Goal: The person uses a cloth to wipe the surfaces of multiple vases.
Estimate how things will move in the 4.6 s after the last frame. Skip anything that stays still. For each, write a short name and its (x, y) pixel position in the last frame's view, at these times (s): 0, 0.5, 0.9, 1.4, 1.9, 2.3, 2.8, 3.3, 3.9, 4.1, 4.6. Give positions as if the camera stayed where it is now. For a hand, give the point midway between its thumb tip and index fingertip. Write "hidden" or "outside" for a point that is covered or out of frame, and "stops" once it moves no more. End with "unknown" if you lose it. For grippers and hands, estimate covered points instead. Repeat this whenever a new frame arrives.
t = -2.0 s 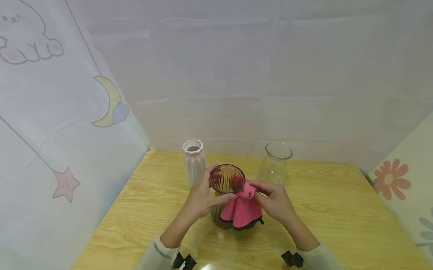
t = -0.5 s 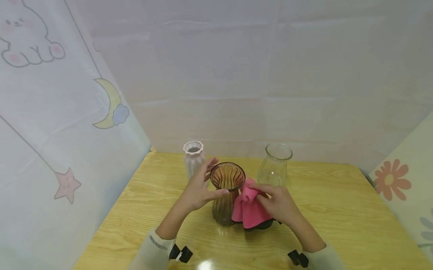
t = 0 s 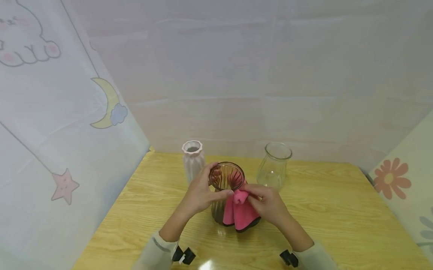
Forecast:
pink cloth with black edge: (242, 210) (247, 218) (252, 216) (241, 205) (242, 208) (247, 214) (253, 219) (240, 203) (244, 208) (250, 215) (250, 200)
left hand: (229, 177) (228, 174) (227, 172) (228, 174) (229, 174) (230, 172) (228, 171) (230, 171) (230, 170) stops
right hand: (247, 194) (246, 207) (252, 201) (250, 190) (247, 195) (247, 204) (251, 204) (249, 190) (246, 200) (247, 205) (256, 189)

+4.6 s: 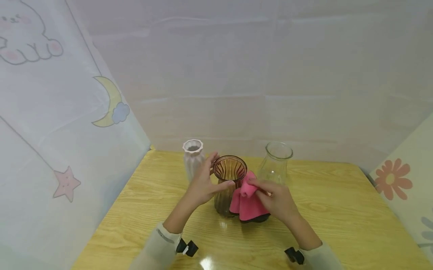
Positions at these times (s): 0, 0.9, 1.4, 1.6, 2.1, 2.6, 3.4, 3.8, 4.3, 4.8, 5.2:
pink cloth with black edge: (250, 200) (244, 205) (252, 219) (254, 220) (250, 200) (246, 199) (249, 210) (251, 204) (244, 200) (244, 204) (249, 212)
right hand: (256, 189) (248, 195) (248, 206) (249, 208) (254, 191) (249, 190) (247, 204) (252, 196) (245, 192) (245, 201) (246, 205)

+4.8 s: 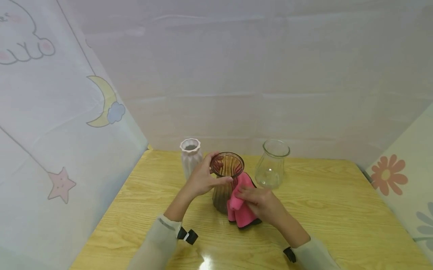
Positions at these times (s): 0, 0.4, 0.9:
pink cloth with black edge: (242, 202) (247, 210) (252, 213)

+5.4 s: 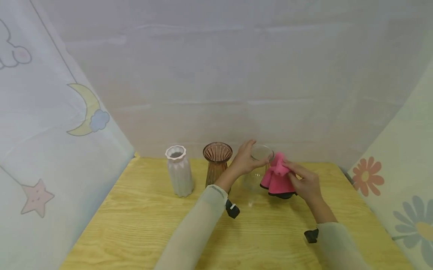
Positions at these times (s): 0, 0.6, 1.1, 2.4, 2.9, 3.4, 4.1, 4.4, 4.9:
clear glass vase: (258, 170) (260, 170) (260, 177) (229, 215) (227, 216) (225, 216) (224, 216) stops
pink cloth with black edge: (278, 178) (272, 179) (271, 188) (251, 234) (255, 241) (255, 226) (244, 227) (245, 230) (253, 239)
left hand: (267, 150) (268, 154) (268, 161) (240, 198) (236, 200) (232, 198) stops
right hand: (291, 169) (283, 170) (282, 177) (253, 226) (252, 234) (258, 219) (250, 217) (247, 222) (248, 232)

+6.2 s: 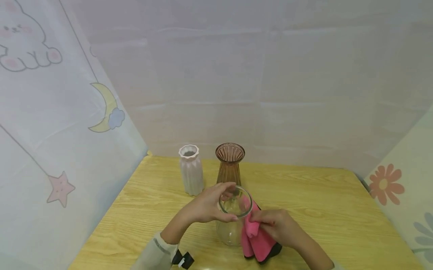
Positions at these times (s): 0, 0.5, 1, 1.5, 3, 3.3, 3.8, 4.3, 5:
pink cloth with black edge: (258, 234) (266, 235) (258, 218) (253, 227) (253, 230) (260, 236) (265, 236) (257, 218) (253, 229)
right hand: (258, 226) (262, 225) (266, 209) (257, 217) (255, 223) (256, 231) (259, 229) (266, 212) (255, 221)

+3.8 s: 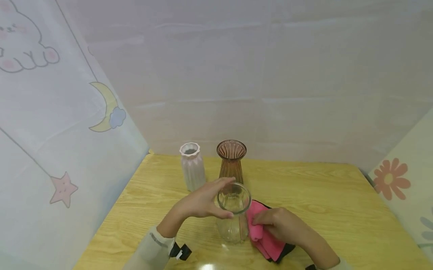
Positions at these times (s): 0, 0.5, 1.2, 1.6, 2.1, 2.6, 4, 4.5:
pink cloth with black edge: (267, 233) (259, 216) (255, 227) (260, 231) (265, 234) (258, 218) (265, 237) (258, 215)
right hand: (261, 226) (268, 210) (258, 220) (257, 227) (260, 228) (266, 212) (259, 230) (267, 209)

